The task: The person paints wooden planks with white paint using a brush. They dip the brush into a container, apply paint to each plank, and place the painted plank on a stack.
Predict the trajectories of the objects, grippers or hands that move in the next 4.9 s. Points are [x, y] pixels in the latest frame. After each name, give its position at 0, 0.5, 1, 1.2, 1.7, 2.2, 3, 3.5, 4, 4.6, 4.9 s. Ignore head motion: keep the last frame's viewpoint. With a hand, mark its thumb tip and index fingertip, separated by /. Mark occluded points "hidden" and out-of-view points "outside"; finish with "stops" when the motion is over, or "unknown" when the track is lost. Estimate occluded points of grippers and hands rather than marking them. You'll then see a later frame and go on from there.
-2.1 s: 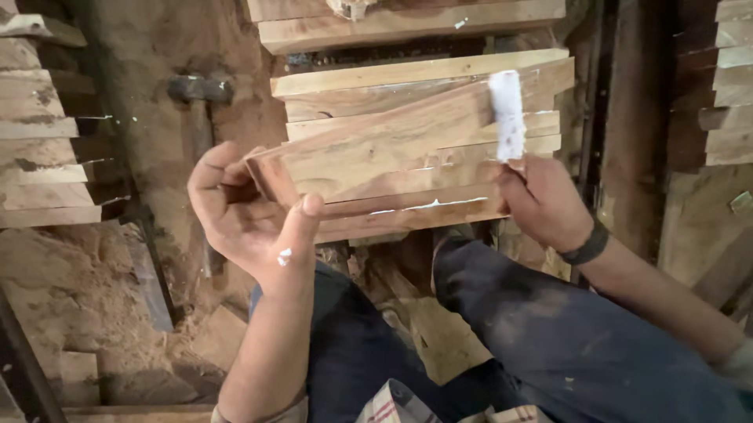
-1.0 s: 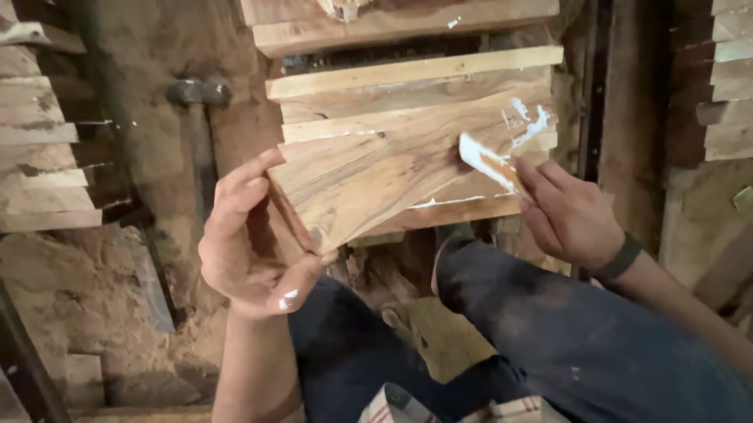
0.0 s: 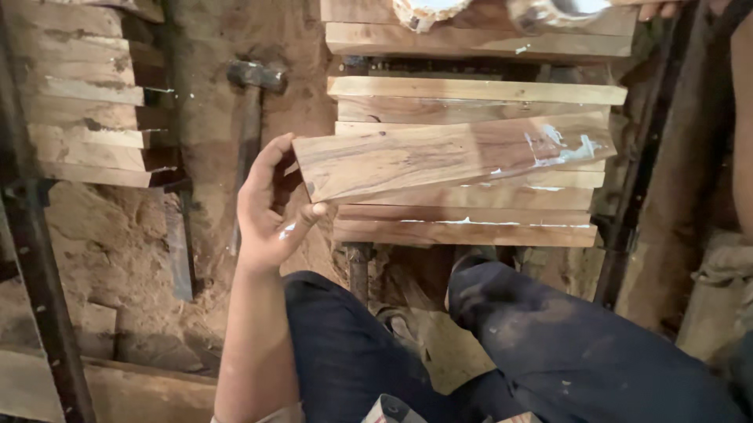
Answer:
light wooden plank with dark grain: [453, 155] [464, 152] [455, 162] [458, 171] [475, 189] [477, 186] [478, 168] [495, 160] [497, 157] [493, 155] [485, 154]
wooden-handled paint brush: [587, 108] [609, 57] [629, 139] [589, 159] [576, 176] [594, 172] [553, 183] [625, 143] [626, 146] [634, 134] [568, 158]
left hand: [325, 207]/[288, 137] [320, 184]/[292, 131] [332, 208]/[292, 139] [345, 223]/[302, 151] [368, 251]/[323, 173] [368, 251]/[320, 173] [378, 230]/[334, 162] [397, 230]/[358, 155] [388, 226]/[352, 143] [380, 216]/[357, 147] [373, 210]/[349, 143]

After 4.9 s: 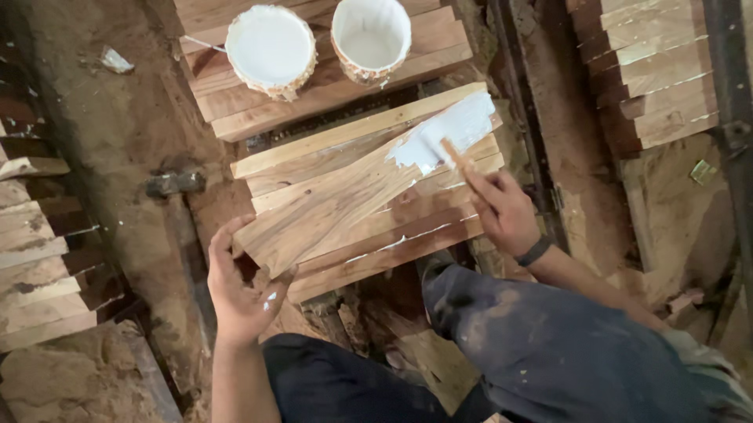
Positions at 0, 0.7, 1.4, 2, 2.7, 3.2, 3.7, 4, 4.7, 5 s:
light wooden plank with dark grain: [371, 182] [370, 175] [370, 179] [371, 177] [365, 177] [372, 170] [370, 167] [365, 161] [357, 165] [354, 157]
wooden-handled paint brush: [454, 156] [479, 151] [424, 197] [456, 144] [436, 104] [383, 200] [446, 44] [427, 39] [397, 32] [430, 75]
left hand: [293, 269]/[243, 220] [289, 258]/[243, 212] [295, 258]/[244, 216] [296, 259]/[241, 214] [292, 255]/[236, 215] [296, 253]/[242, 210] [287, 250]/[231, 212] [280, 250]/[225, 214] [277, 250]/[224, 214] [285, 237]/[230, 200]
right hand: [482, 193]/[477, 166] [499, 196]/[495, 169] [457, 199]/[446, 214] [474, 191]/[466, 162] [451, 151]/[446, 120] [428, 226]/[402, 203] [498, 67]/[485, 54] unknown

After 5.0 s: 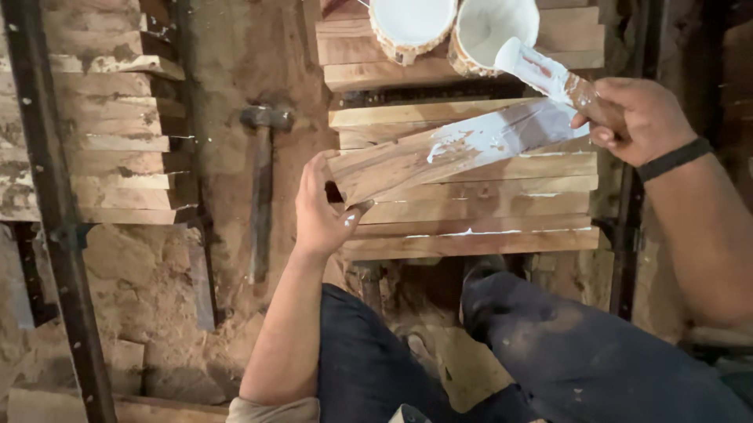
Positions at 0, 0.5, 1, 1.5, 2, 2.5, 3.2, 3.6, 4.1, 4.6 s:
light wooden plank with dark grain: [461, 143] [468, 142] [472, 151] [472, 151] [472, 150] [467, 150] [478, 150] [475, 149] [472, 151] [476, 146]
wooden-handled paint brush: [555, 82] [554, 138] [544, 160] [466, 174] [419, 193] [564, 156] [456, 118] [416, 189] [527, 150] [544, 165]
right hand: [603, 86]/[583, 97] [605, 158]/[580, 164] [548, 203]/[549, 170] [494, 215]/[486, 177] [465, 241]/[447, 210] [571, 202]/[577, 176] [486, 176]/[482, 133] [458, 238]/[444, 204] [545, 202]/[535, 166] [567, 203]/[556, 175]

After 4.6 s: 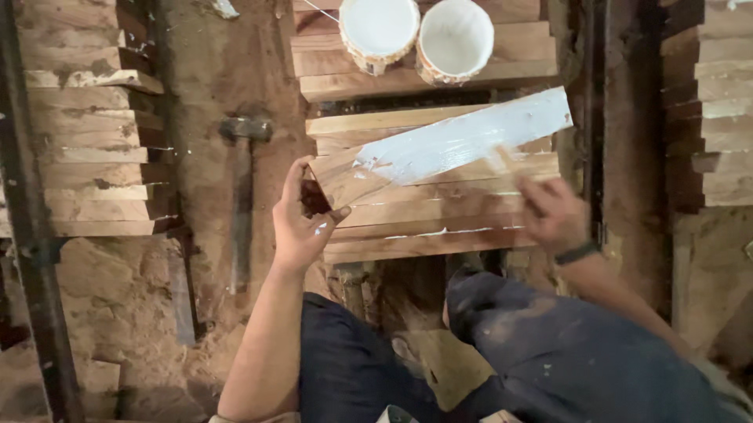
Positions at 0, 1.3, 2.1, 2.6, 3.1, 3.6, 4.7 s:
wooden-handled paint brush: [506, 162] [374, 174] [354, 228] [367, 162] [377, 139] [368, 192] [487, 36]
right hand: [529, 197]/[517, 170] [416, 226]/[401, 193] [406, 242]/[380, 221] [409, 210]/[392, 177] [422, 195]/[404, 160] [409, 239]/[384, 224] [519, 83]/[513, 57]

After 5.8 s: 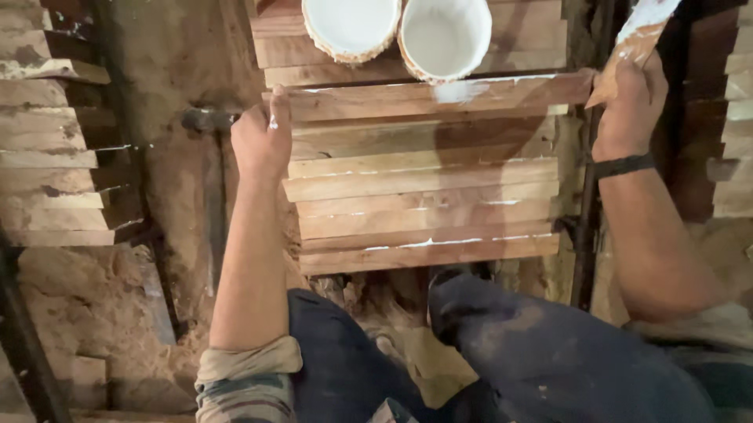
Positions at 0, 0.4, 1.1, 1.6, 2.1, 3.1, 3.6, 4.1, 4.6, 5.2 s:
wooden-handled paint brush: [633, 41] [622, 42] [603, 40] [588, 38] [603, 45] [526, 24] [537, 24] [471, 116] [639, 45] [584, 47]
white paint cup: [445, 38] [445, 38] [445, 38] [445, 38] [445, 38] [445, 38] [455, 15] [400, 178] [391, 191] [391, 191]
paint tub with wire handle: [351, 24] [351, 24] [351, 24] [351, 24] [351, 24] outside hidden hidden hidden hidden
left hand: [280, 92]/[283, 125] [284, 86]/[281, 116] [287, 111]/[281, 108] [289, 108]/[274, 72] [275, 108]/[269, 86] outside [407, 28]/outside [373, 208]/[355, 158] [278, 161]/[269, 143] [280, 102]/[275, 82]
right hand: [628, 63]/[624, 47] [618, 58]/[618, 33] [567, 83]/[571, 87] [590, 53]/[579, 40] [606, 51]/[604, 34] [542, 18]/outside [552, 1]/outside [488, 158]/[463, 141] [643, 53]/[636, 33] [594, 37]/[588, 15]

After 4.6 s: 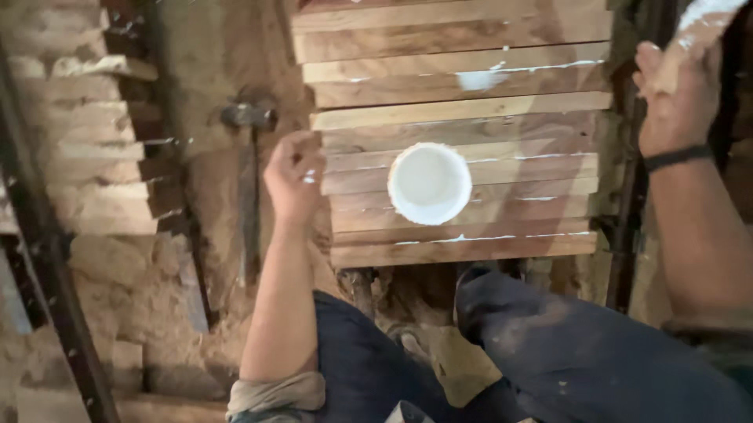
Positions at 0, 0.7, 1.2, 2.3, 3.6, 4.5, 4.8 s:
wooden-handled paint brush: [694, 33] [633, 36] [639, 27] hidden [536, 116] [447, 177] [450, 187]
wooden plank with dark purple end: [453, 38] [453, 38] [453, 38] [434, 37] [236, 183] [233, 202] [238, 200]
left hand: [320, 151]/[311, 134] [320, 94]/[316, 74] [316, 92]/[305, 70] [296, 59]/[258, 36] [130, 290]/[27, 230] [144, 302]/[42, 247] [145, 298]/[43, 243]
right hand: [699, 41]/[691, 21] [645, 26]/[637, 5] [646, 17]/[633, 3] [695, 18]/[680, 2] [593, 131]/[583, 131] [464, 174]/[470, 168] [469, 179]/[482, 170]

